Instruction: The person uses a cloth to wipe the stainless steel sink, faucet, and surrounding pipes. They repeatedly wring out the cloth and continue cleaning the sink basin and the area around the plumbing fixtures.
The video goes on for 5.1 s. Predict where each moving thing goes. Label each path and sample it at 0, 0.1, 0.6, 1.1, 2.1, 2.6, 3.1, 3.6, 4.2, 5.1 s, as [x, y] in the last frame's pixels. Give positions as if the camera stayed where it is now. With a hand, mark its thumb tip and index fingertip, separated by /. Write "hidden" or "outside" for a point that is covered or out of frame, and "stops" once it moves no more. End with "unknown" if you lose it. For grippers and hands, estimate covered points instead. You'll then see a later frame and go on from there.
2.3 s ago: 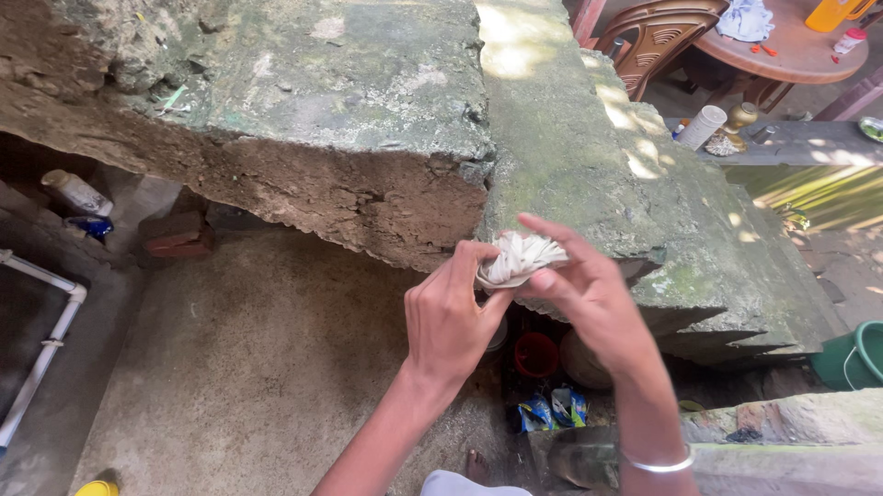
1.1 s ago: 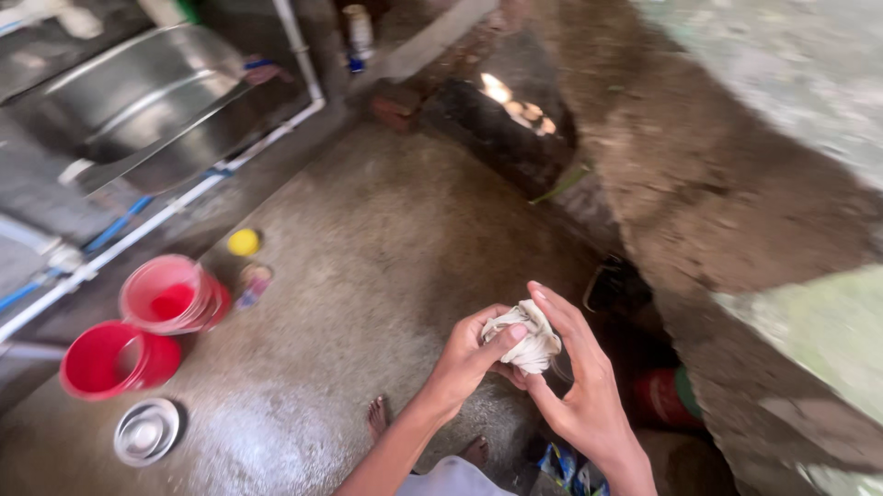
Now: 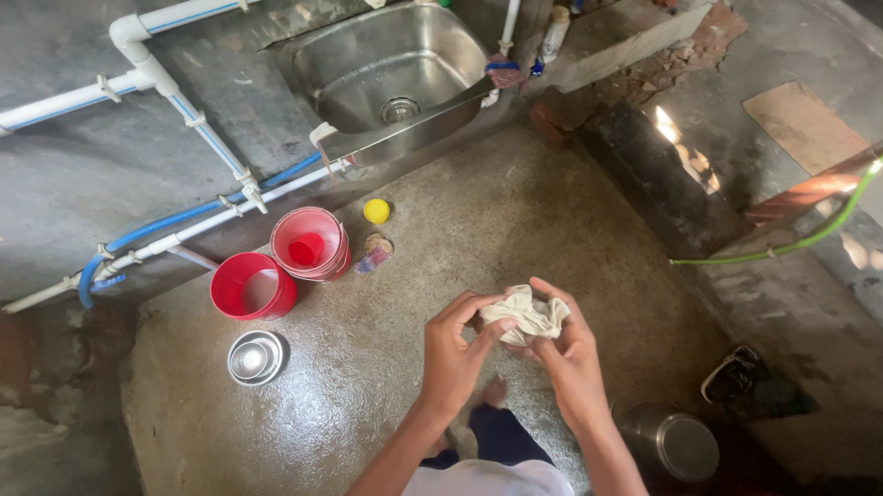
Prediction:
off-white cloth: [524, 316] [501, 300] [444, 195] [434, 121] [365, 29] [368, 2] outside outside outside [371, 6]
left hand: [513, 325]/[508, 298] [490, 305]/[486, 295] [432, 203]/[422, 183] [421, 122]/[413, 110] [369, 44]/[366, 8] [269, 20]/[266, 2] outside outside outside outside
right hand: [530, 339]/[533, 283] [507, 317]/[513, 273] [466, 211]/[448, 184] [444, 134]/[435, 114] [374, 21]/[368, 21] outside outside outside outside outside

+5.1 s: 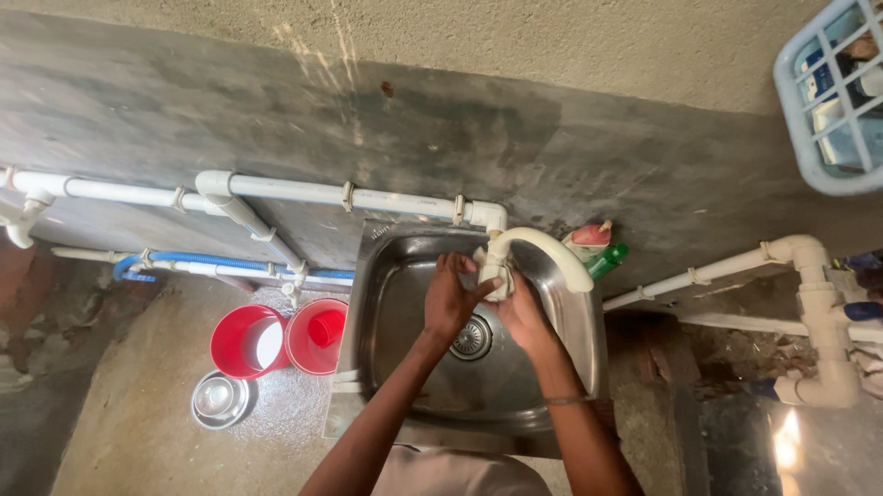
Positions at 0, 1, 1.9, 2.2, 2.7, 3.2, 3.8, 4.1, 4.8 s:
off-white cloth: [495, 277] [502, 305] [497, 305] [499, 305] [493, 320] [493, 325] [487, 322] [505, 308] [487, 334]
left hand: [498, 283]/[469, 271] [506, 293]/[469, 258] [500, 288]/[477, 253] [502, 287]/[476, 249] [508, 290]/[477, 249] [503, 285]/[471, 246] [437, 281]/[428, 258] [382, 281]/[383, 266] [387, 308]/[392, 292]
right hand: [510, 266]/[491, 261] [521, 286]/[493, 289] [518, 289]/[495, 283] [518, 283]/[488, 282] [504, 296]/[486, 288] [510, 310]/[493, 304] [511, 300]/[486, 296] [531, 296]/[507, 284] [514, 321]/[492, 307]

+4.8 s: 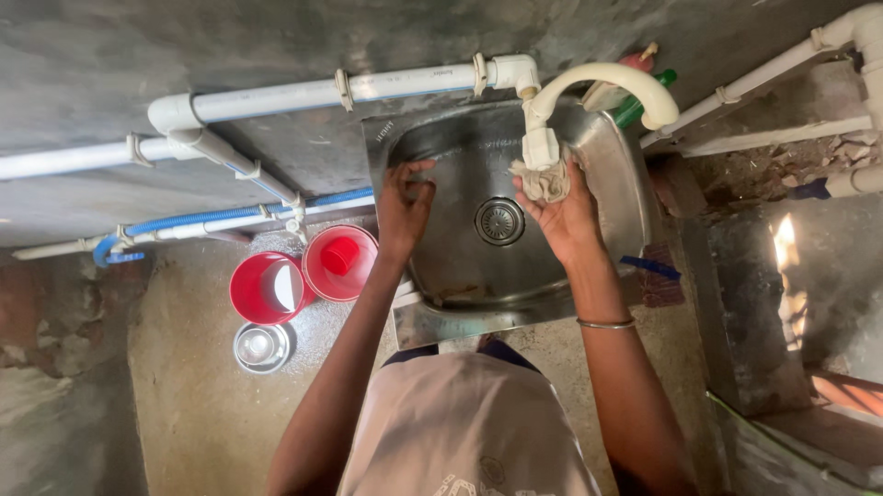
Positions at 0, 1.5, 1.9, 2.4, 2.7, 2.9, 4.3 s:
off-white cloth: [544, 182] [481, 340] [583, 383] [530, 340] [524, 328] [524, 330] [473, 326]
left hand: [429, 185]/[429, 166] [435, 363]/[434, 342] [447, 395]/[448, 376] [478, 361]/[474, 346] [476, 345]/[467, 329] [472, 343]/[464, 331] [468, 330]/[469, 315]
right hand: [575, 157]/[540, 154] [491, 355]/[481, 328] [590, 395]/[588, 370] [549, 353]/[538, 328] [530, 350]/[535, 310] [525, 357]/[536, 309] [469, 320]/[472, 314]

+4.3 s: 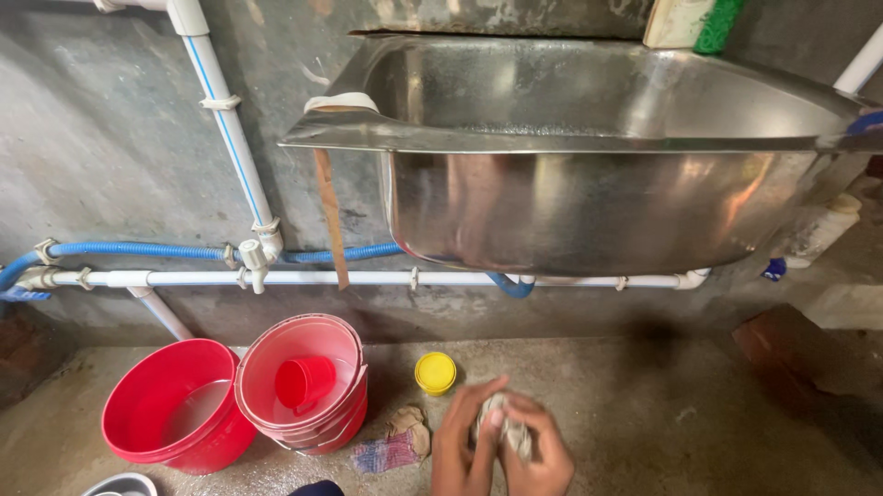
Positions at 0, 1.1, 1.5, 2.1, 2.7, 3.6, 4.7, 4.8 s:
off-white cloth: [505, 424] [424, 186] [396, 190] [366, 155] [357, 162] [401, 198] [774, 212] [791, 207]
left hand: [493, 416]/[499, 385] [377, 182]/[373, 166] [354, 180]/[359, 180] [323, 180]/[327, 189] [303, 183]/[305, 193] [356, 206]/[352, 216] [428, 223]/[432, 145] [423, 223]/[423, 137]
right hand: [497, 425]/[505, 408] [450, 185]/[429, 165] [389, 201]/[375, 158] [384, 185]/[371, 150] [381, 200]/[378, 176] [405, 205]/[398, 171] [776, 185]/[785, 168] [800, 190]/[820, 162]

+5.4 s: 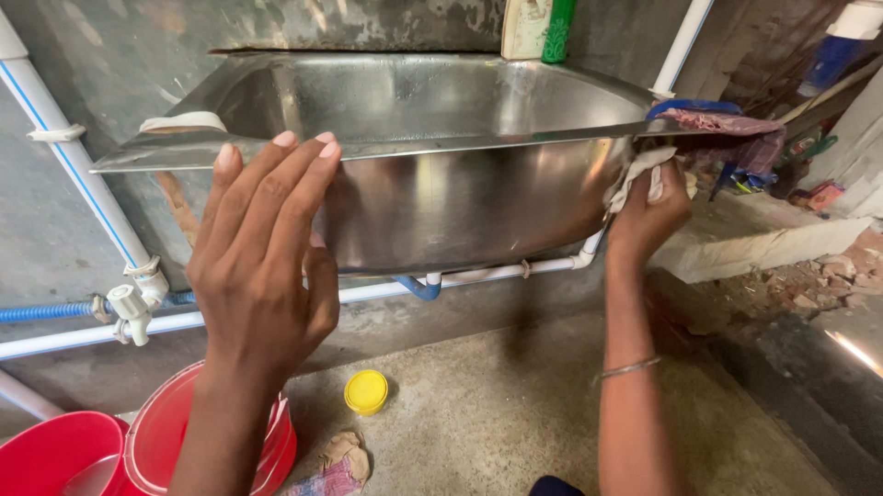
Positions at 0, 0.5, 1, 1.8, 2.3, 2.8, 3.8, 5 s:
off-white cloth: [640, 179] [606, 206] [595, 199] [373, 270] [607, 226] [490, 277] [433, 285] [453, 283]
left hand: [298, 239]/[323, 146] [306, 234]/[333, 151] [283, 219]/[332, 163] [275, 249]/[319, 173] [261, 261]/[279, 171] [321, 299]/[339, 225] [372, 364]/[376, 333] [391, 391]/[403, 367]
right hand: [644, 160]/[648, 139] [609, 203]/[614, 180] [588, 202]/[598, 169] [375, 282]/[375, 275] [609, 226]/[627, 207] [507, 270]/[499, 262] [430, 279]/[449, 260] [438, 279]/[446, 272]

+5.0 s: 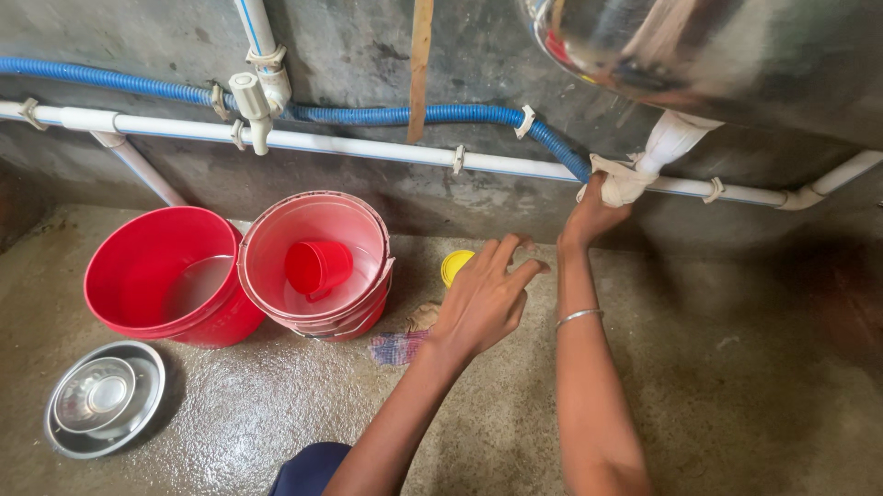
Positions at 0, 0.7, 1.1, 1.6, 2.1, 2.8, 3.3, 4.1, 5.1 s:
off-white cloth: [618, 180] [624, 219] [601, 191] [582, 188] [578, 169] [529, 138] [440, 104] [539, 121] [560, 157]
left hand: [516, 292]/[542, 268] [521, 300]/[538, 271] [516, 299]/[534, 270] [519, 301]/[537, 273] [502, 295]/[520, 268] [434, 254]/[429, 222] [435, 252]/[429, 223] [455, 259]/[451, 233] [458, 265]/[456, 240]
right hand: [600, 169]/[614, 162] [605, 189]/[608, 195] [585, 174]/[606, 175] [568, 171]/[575, 171] [556, 179]/[568, 164] [535, 127]/[534, 112] [447, 119]/[433, 100] [536, 139]/[541, 102] [566, 179]/[565, 169]

